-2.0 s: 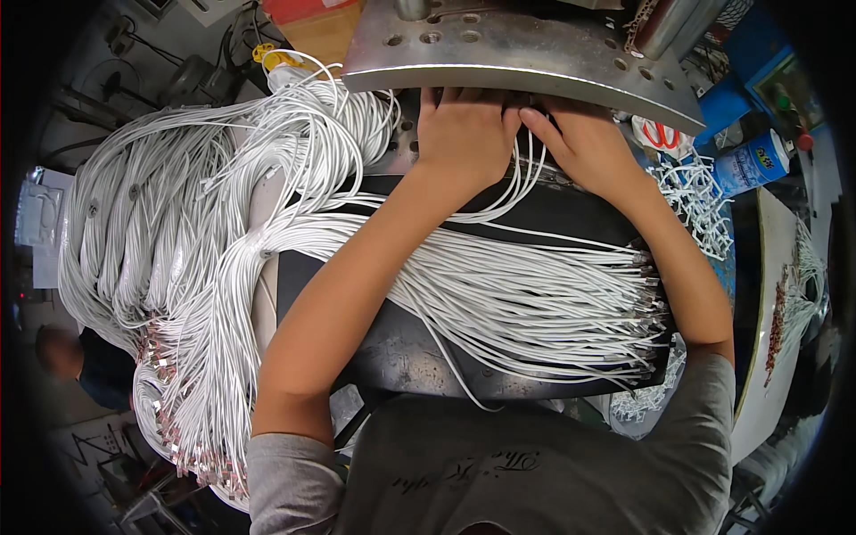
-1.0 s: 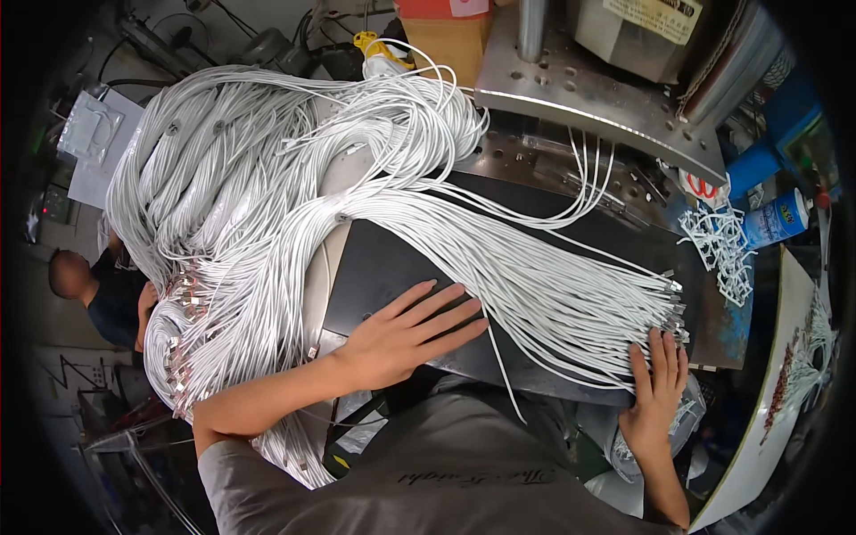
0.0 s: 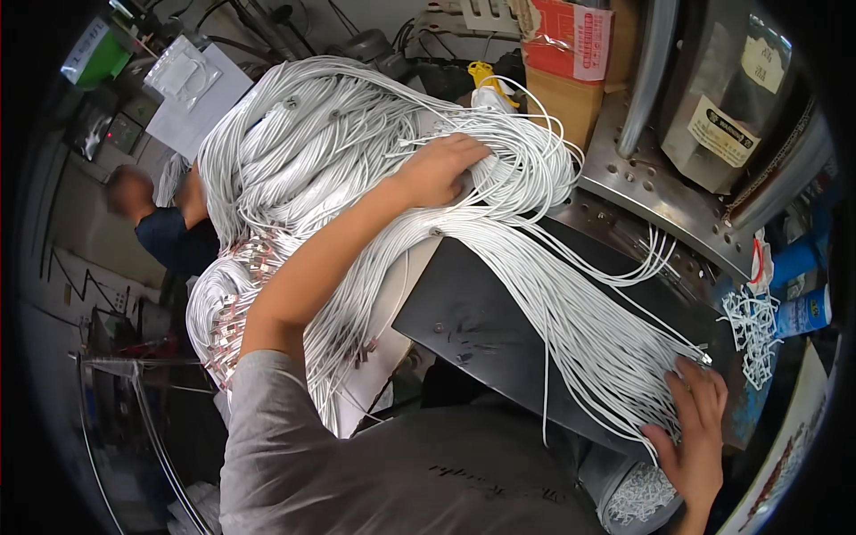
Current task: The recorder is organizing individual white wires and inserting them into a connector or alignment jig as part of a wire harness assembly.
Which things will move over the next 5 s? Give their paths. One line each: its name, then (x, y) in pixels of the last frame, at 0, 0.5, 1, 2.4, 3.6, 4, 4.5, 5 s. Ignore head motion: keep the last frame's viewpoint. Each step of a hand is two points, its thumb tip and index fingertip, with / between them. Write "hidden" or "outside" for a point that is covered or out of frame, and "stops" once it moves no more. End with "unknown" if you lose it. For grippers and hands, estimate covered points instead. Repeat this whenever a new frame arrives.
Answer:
large looped bundle of white cables: (508, 163) (518, 161) (470, 154) (135, 103) hidden hidden hidden hidden
metal jig bar: hidden hidden hidden hidden (650, 253) (670, 282) (683, 299) (709, 294)
bunch of four white cables: hidden hidden hidden hidden hidden (647, 325) (657, 328) (670, 328)
left hand: (463, 179)/(491, 155) (477, 180)/(499, 162) (439, 163)/(430, 141) (143, 20)/(122, 16) (630, 325)/(647, 303) (629, 330)/(631, 313) (646, 328)/(646, 321) (672, 344)/(672, 347)
right hand: (648, 433)/(678, 379) (527, 288)/(525, 252) (474, 195)/(485, 129) (503, 193)/(523, 155) (677, 283)/(689, 273) (681, 311)/(697, 305) (687, 319)/(697, 312) (709, 337)/(707, 326)

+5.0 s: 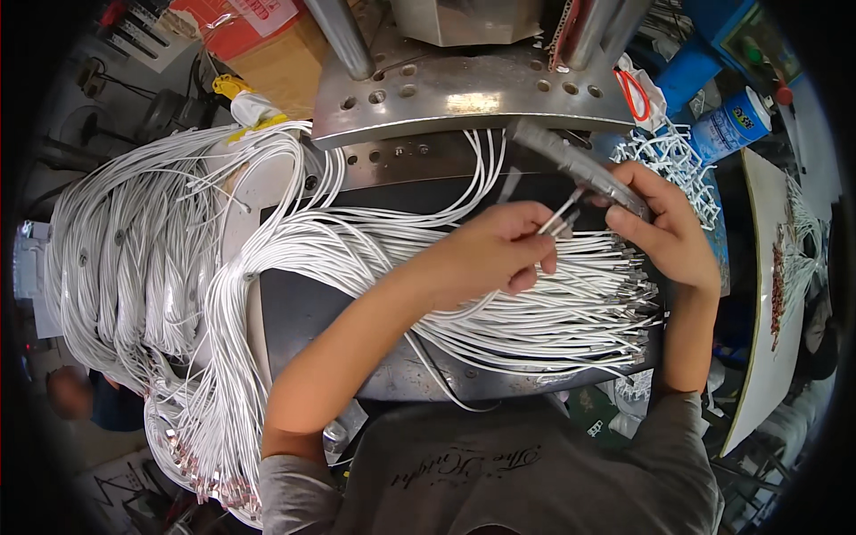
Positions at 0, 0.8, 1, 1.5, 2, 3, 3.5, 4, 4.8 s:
metal jig bar: (578, 166) (522, 152) (514, 151) (518, 150) (522, 167) (554, 146) (547, 158) (532, 203) (539, 204)
bunch of four white cables: (484, 163) (484, 163) (484, 163) (484, 163) (484, 163) (484, 163) (484, 163) (482, 140) (486, 131)
bunch of four white cables: (551, 227) (527, 208) (532, 206) (531, 205) (535, 208) (544, 208) (546, 218) (558, 240) (558, 240)
left hand: (563, 248)/(567, 246) (558, 215)/(543, 213) (563, 212)/(550, 207) (552, 200)/(545, 204) (552, 198)/(543, 206) (527, 168)/(529, 174) (534, 178)/(544, 185) (477, 110)/(466, 110) (474, 149)/(472, 167)
right hand: (609, 215)/(600, 201) (570, 183)/(549, 167) (569, 176)/(543, 164) (575, 168)/(552, 163) (557, 197)/(551, 164) (593, 174)/(584, 154) (583, 183)/(578, 159) (574, 201)/(569, 187) (549, 78)/(548, 51)

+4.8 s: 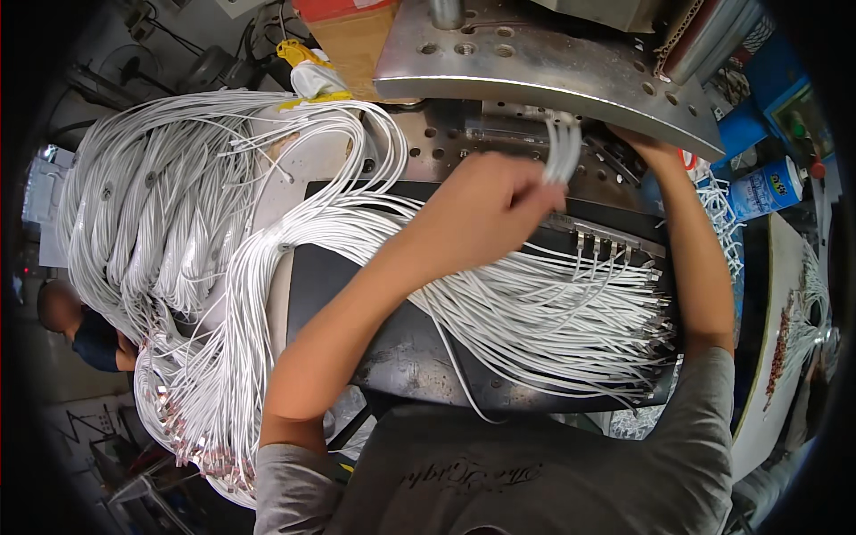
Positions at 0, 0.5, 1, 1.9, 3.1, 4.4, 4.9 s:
metal jig bar: hidden (556, 154) (573, 185) (573, 185) (573, 185) (573, 185) (563, 177)
bunch of four white cables: (559, 154) (400, 137) (396, 132) (396, 132) (396, 132) hidden hidden
bunch of four white cables: (598, 270) (598, 270) (609, 258) (526, 200) (542, 160) (533, 173) (533, 173)
white plastic molding runner: hidden (574, 163) (575, 189) stops
left hand: (544, 168)/(535, 184) (439, 179)/(421, 164) (604, 284)/(606, 250) (566, 138)/(559, 123) (533, 159)/(522, 111) (391, 377)/(444, 338) (525, 260)/(519, 237)
right hand: (607, 112)/(610, 86) (615, 159)/(616, 141) (641, 238)/(646, 233) (606, 107)/(613, 78) (587, 163)/(584, 129) (624, 393)/(623, 347) (587, 198)/(594, 187)

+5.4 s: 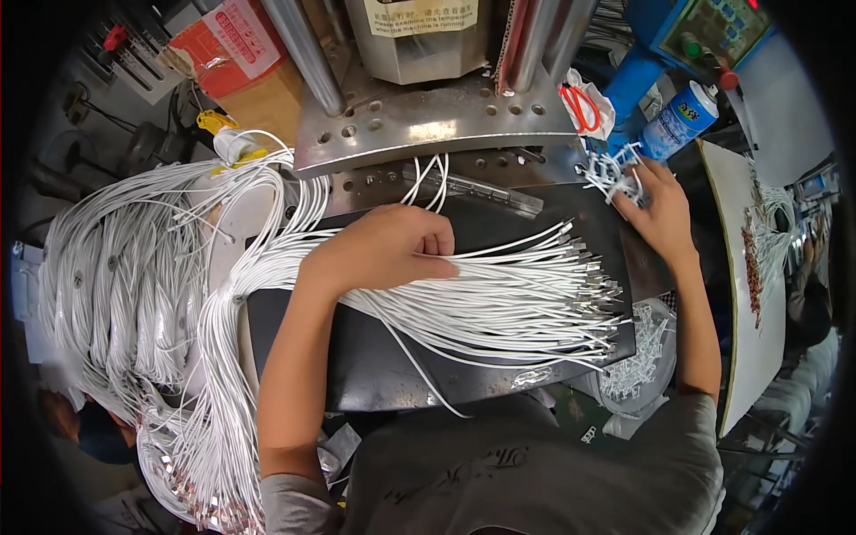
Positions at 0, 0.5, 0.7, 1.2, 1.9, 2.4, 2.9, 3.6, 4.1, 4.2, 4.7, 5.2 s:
metal jig bar: (475, 190) (475, 190) (475, 190) (494, 186) (523, 201) (500, 154) (489, 177) (501, 173) (506, 171) (506, 172) (494, 172) (492, 181)
bunch of four white cables: (481, 251) (477, 243) (474, 229) (475, 235) (533, 264) (491, 222) (487, 223) (489, 221) (497, 222) (497, 222) (497, 224) (500, 232)
left hand: (447, 275)/(436, 259) (444, 256)/(442, 245) (443, 249)/(438, 241) (460, 225)/(453, 218) (539, 271)/(527, 277) (509, 222)/(510, 230) (514, 228)/(501, 236) (504, 200)/(503, 220) (502, 198)/(503, 220) (501, 196)/(501, 214) (496, 190)/(499, 203) (495, 197)/(496, 209)
right hand: (621, 192)/(635, 171) (697, 312)/(707, 291) (611, 222)/(613, 196) (514, 188)/(531, 175) (543, 221)/(535, 213) (528, 208)/(518, 195) (517, 200)/(504, 184) (522, 195)/(510, 175) (530, 194)/(523, 171) (534, 192)/(525, 170) (533, 192)/(527, 172) (538, 202)/(534, 178)

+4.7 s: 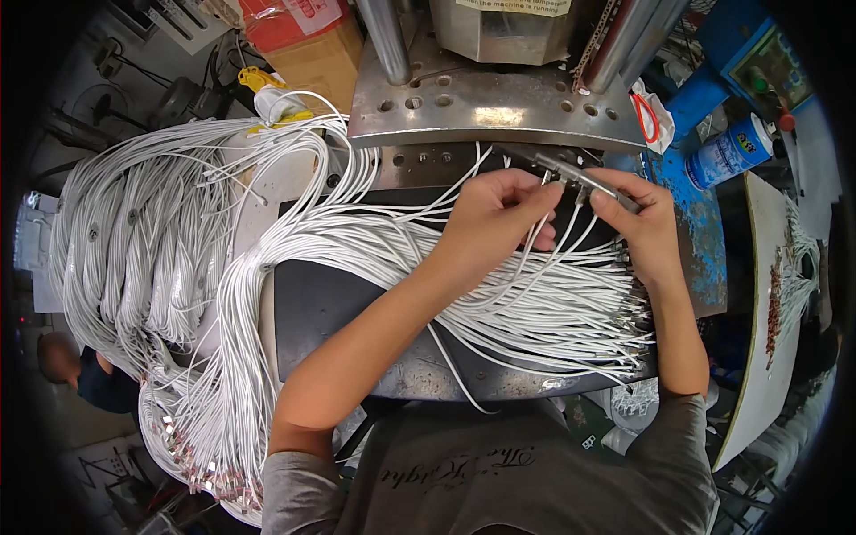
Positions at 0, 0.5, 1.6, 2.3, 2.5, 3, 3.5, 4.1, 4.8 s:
metal jig bar: (568, 174) (567, 184) (551, 218) (551, 218) (551, 218) hidden hidden (551, 215) (554, 216)
bunch of four white cables: (490, 159) (490, 159) (487, 137) (453, 169) (464, 168) (520, 243) (521, 248) (351, 150) hidden
bunch of four white cables: (559, 227) (559, 235) (562, 255) (562, 255) (562, 255) (562, 255) (562, 255) (562, 255) (573, 252)
white plastic molding runner: hidden hidden hidden (552, 138) (539, 172) (658, 166) stops
left hand: (556, 190)/(557, 203) (554, 196)/(551, 208) (506, 136)/(510, 130) (405, 170)/(399, 204) (432, 219)/(423, 240) (515, 302)/(520, 289) (513, 307)/(518, 297) (515, 261)/(520, 234) (559, 274)/(558, 254)
right hand: (591, 197)/(585, 176) (594, 209)/(592, 183) (558, 100)/(559, 71) (578, 124)/(577, 105) (564, 148)/(565, 132) (506, 233)/(499, 233) (505, 236)/(501, 234) (603, 217)/(600, 197) (622, 220)/(628, 213)

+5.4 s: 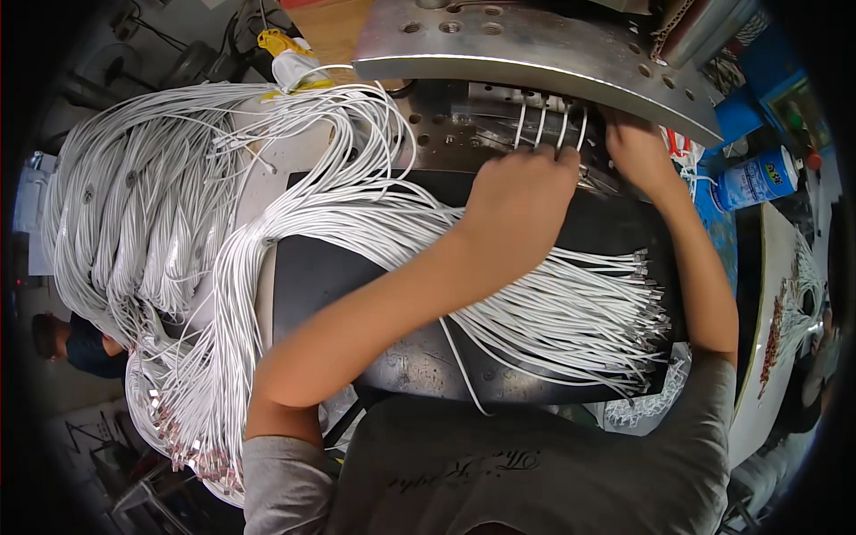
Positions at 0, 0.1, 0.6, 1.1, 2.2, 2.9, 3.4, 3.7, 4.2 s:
metal jig bar: (586, 181) (586, 181) (586, 181) (586, 181) (586, 181) (586, 181) (586, 181) (586, 181) (538, 152)
bunch of four white cables: (551, 134) (544, 123) (525, 138) (549, 131) (544, 159) stops
left hand: (567, 184)/(555, 172) (560, 168)/(549, 155) (548, 122)/(537, 123) (561, 138)/(552, 116) (485, 268)/(491, 200) (369, 367)/(429, 331) (402, 377)/(444, 331) (522, 257)/(539, 227) (526, 249)/(511, 234)
right hand: (605, 117)/(601, 96) (596, 111)/(591, 88) (605, 84)/(603, 60) (604, 95)/(603, 72) (611, 253)/(604, 210) (615, 382)/(600, 336) (599, 386)/(603, 344) (595, 350)/(616, 313) (578, 179)/(586, 157)

